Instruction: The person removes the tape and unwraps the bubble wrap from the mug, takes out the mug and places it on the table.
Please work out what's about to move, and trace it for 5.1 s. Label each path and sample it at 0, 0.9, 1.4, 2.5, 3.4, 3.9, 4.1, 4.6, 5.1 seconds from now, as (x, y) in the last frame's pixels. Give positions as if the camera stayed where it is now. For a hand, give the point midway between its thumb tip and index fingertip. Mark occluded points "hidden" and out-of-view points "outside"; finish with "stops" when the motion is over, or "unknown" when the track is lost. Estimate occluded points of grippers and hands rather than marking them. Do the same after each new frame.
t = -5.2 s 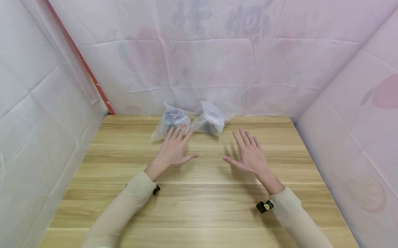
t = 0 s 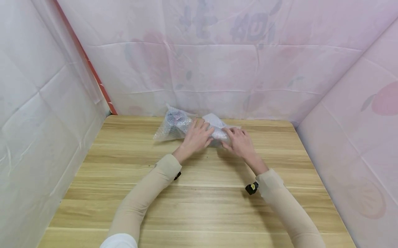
bubble-wrapped mug: (217, 132) (218, 136) (217, 139) (216, 145) (216, 149) (215, 152) stops
left hand: (218, 135) (218, 140) (218, 142) (216, 150) (214, 156) (213, 159) (213, 160) (212, 160) (208, 161)
right hand: (229, 136) (229, 141) (229, 144) (227, 151) (227, 156) (226, 160) stops

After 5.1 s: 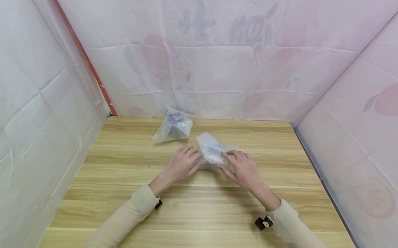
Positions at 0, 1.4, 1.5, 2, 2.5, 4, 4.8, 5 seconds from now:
left hand: (208, 161) (211, 163) (211, 163) (213, 165) (216, 165) stops
right hand: (227, 162) (228, 161) (228, 161) (230, 159) (231, 157) (236, 162) (229, 162) (228, 162)

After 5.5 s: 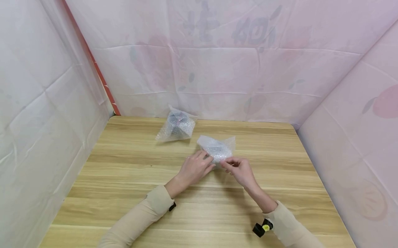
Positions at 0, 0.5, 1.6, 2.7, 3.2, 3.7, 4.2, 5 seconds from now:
right hand: (228, 165) (227, 166) (227, 167) (230, 164) (230, 159) (229, 153) (229, 147) (228, 137)

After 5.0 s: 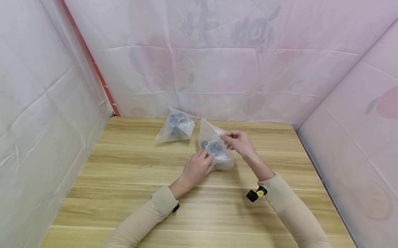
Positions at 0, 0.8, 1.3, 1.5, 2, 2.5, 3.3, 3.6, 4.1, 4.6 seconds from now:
left hand: (220, 164) (219, 164) (219, 164) (219, 163) (219, 164) (219, 164) (219, 164) (219, 164) (220, 163) (218, 154)
right hand: (228, 138) (229, 130) (232, 128) (234, 128) (238, 133) (238, 142) (231, 152) stops

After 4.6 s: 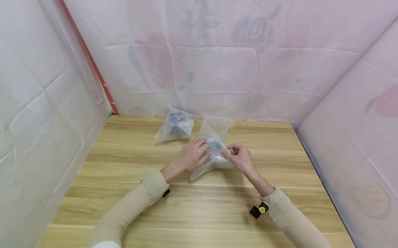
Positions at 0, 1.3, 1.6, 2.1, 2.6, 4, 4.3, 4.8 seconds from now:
left hand: (217, 153) (212, 146) (212, 149) stops
right hand: (230, 153) (230, 154) (230, 154) (231, 154) (233, 154) (237, 163) stops

